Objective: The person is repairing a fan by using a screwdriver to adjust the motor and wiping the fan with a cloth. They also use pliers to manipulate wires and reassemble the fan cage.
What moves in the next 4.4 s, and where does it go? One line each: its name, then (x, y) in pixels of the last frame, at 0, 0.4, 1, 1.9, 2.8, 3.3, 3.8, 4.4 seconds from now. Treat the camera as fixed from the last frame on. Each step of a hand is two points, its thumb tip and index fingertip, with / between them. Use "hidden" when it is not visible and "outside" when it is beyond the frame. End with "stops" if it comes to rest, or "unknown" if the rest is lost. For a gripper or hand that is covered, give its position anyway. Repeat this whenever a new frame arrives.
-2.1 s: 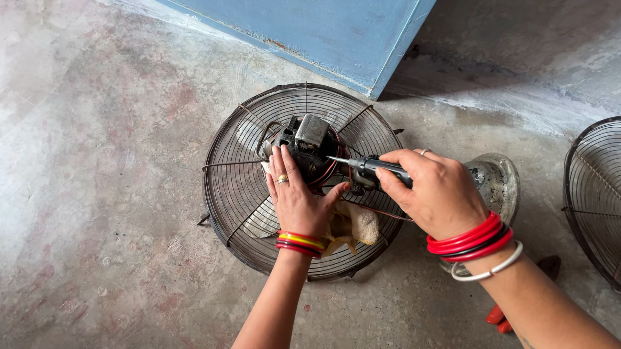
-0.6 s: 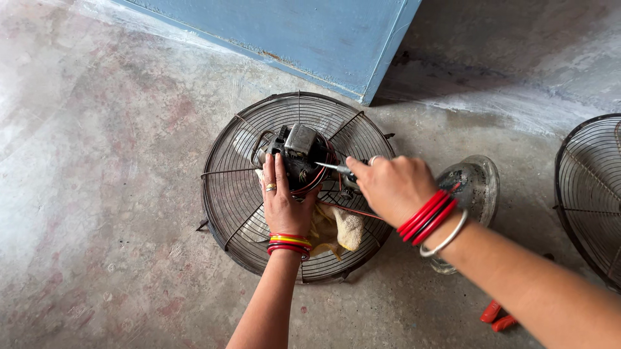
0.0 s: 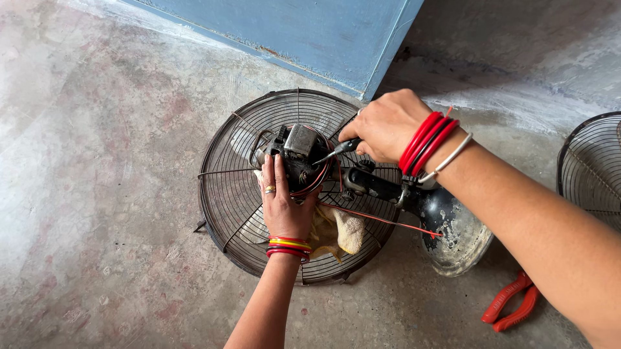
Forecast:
black-handled screwdriver: (342, 148) (329, 152) (336, 154) (342, 162) (354, 156) (368, 174) (376, 186) (362, 170)
left hand: (319, 188)/(276, 156) (320, 188)/(277, 155) (320, 189)/(277, 155) (320, 189)/(278, 156) (321, 187)/(278, 155) (326, 194)/(283, 160) (294, 183)/(301, 183) (334, 180)/(272, 144)
right hand: (359, 151)/(344, 136) (345, 129)/(330, 140) (355, 150)/(344, 146) (367, 162)/(348, 156) (370, 157)/(357, 149) (391, 181)/(375, 170) (396, 193)/(384, 178) (370, 174)/(366, 162)

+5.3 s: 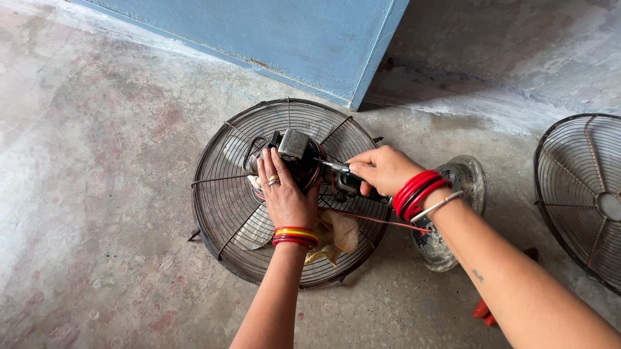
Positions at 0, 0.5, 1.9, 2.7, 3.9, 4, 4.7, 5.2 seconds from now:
black-handled screwdriver: (348, 170) (345, 175) (346, 168) (356, 159) (354, 172) (355, 174) (356, 185) (358, 193)
left hand: (318, 180)/(270, 148) (318, 182)/(270, 148) (320, 182)/(272, 148) (319, 182)/(270, 149) (318, 183)/(270, 149) (319, 183)/(268, 149) (307, 165)/(302, 169) (299, 157)/(295, 167)
right hand: (353, 166)/(345, 166) (355, 175)/(345, 172) (358, 180)/(347, 162) (368, 168)/(358, 150) (365, 185)/(359, 164) (366, 188)/(361, 168) (370, 204)/(367, 184) (371, 210)/(367, 189)

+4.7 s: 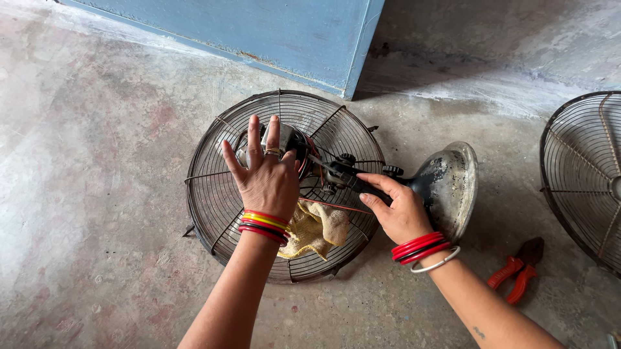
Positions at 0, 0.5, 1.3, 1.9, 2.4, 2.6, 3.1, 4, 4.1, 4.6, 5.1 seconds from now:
black-handled screwdriver: (347, 177) (350, 185) (219, 238) (212, 245) (233, 237) (283, 224) (319, 189) (328, 175) (327, 171) (326, 178) (319, 174)
left hand: (297, 159)/(293, 163) (289, 151)/(286, 162) (151, 229)/(151, 228) (158, 233)/(152, 229) (165, 234)/(164, 238) (173, 233)/(164, 226) (307, 184)/(247, 139) (302, 184)/(260, 142) stops
right hand: (363, 196)/(360, 175) (363, 203)/(360, 181) (231, 246)/(227, 229) (223, 252)/(221, 236) (245, 249)/(243, 230) (288, 234)/(290, 212) (326, 218)/(328, 184) (345, 192)/(335, 172) (346, 189)/(337, 174) (337, 191)/(330, 166) (326, 185)/(320, 168)

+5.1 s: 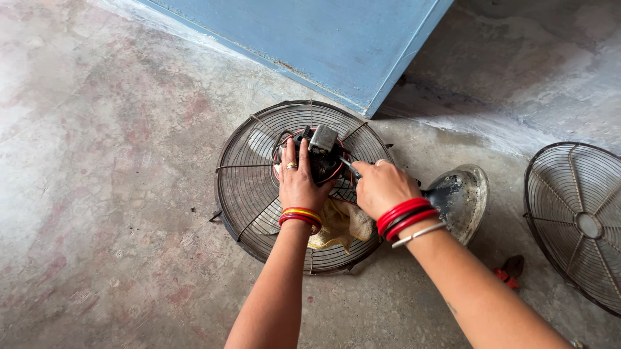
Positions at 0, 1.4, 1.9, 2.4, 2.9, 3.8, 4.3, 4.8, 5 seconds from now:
black-handled screwdriver: (356, 172) (361, 177) (365, 161) (365, 158) (368, 174) (362, 184) (364, 182) (372, 169) (365, 169)
left hand: (334, 181)/(301, 138) (333, 182)/(304, 139) (334, 182)/(303, 139) (334, 180)/(303, 139) (334, 181)/(303, 139) (335, 181)/(305, 139) (329, 181)/(304, 162) (319, 170)/(315, 169) (318, 170)/(315, 167)
right hand: (364, 181)/(357, 167) (357, 192)/(358, 168) (389, 167)/(364, 152) (380, 169)/(361, 151) (380, 188)/(367, 163) (369, 203)/(365, 177) (378, 202)/(368, 176) (386, 191)/(376, 166) (383, 188)/(371, 167)

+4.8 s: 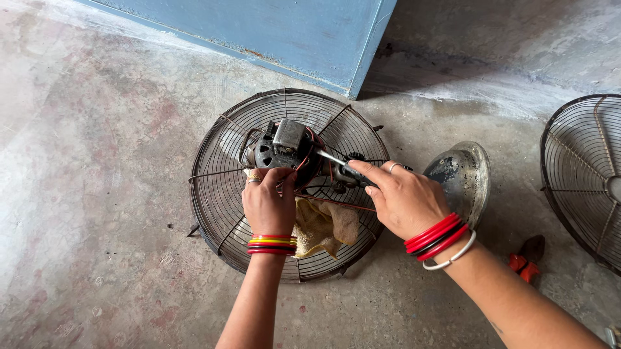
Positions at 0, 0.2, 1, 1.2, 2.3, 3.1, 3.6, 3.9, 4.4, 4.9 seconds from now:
black-handled screwdriver: (349, 167) (341, 168) (332, 192) (340, 183) (338, 158) (328, 164) (332, 160) (334, 158) (343, 179) (342, 192)
left hand: (293, 173)/(289, 172) (292, 173)/(289, 170) (294, 186)/(283, 175) (299, 184)/(291, 164) stops
right hand: (367, 191)/(353, 164) (363, 188)/(347, 166) (354, 210)/(337, 190) (364, 203)/(348, 187) (349, 163)/(342, 153) (349, 168)/(334, 160) (315, 174)/(321, 167) (347, 158)/(335, 151) (355, 190)/(346, 172) (349, 208)/(345, 185)

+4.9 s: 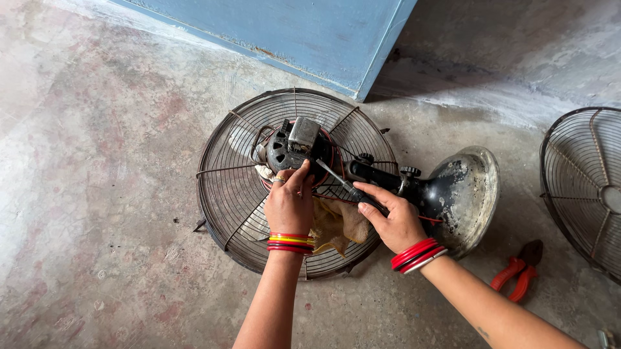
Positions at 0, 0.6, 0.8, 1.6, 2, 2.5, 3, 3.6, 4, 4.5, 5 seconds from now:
black-handled screwdriver: (352, 189) (352, 173) (344, 179) (318, 187) (318, 186) (359, 182) (340, 159) (351, 166) (351, 168) (354, 156) (353, 164)
right hand: (359, 205)/(355, 182) (365, 172)/(352, 170) (355, 183)/(346, 177) (307, 198)/(320, 184) (306, 196)/(320, 182) (357, 195)/(357, 170) (356, 178)/(350, 165) (361, 173)/(349, 160) (355, 180)/(346, 159) (380, 170)/(357, 158) (374, 180)/(358, 162)

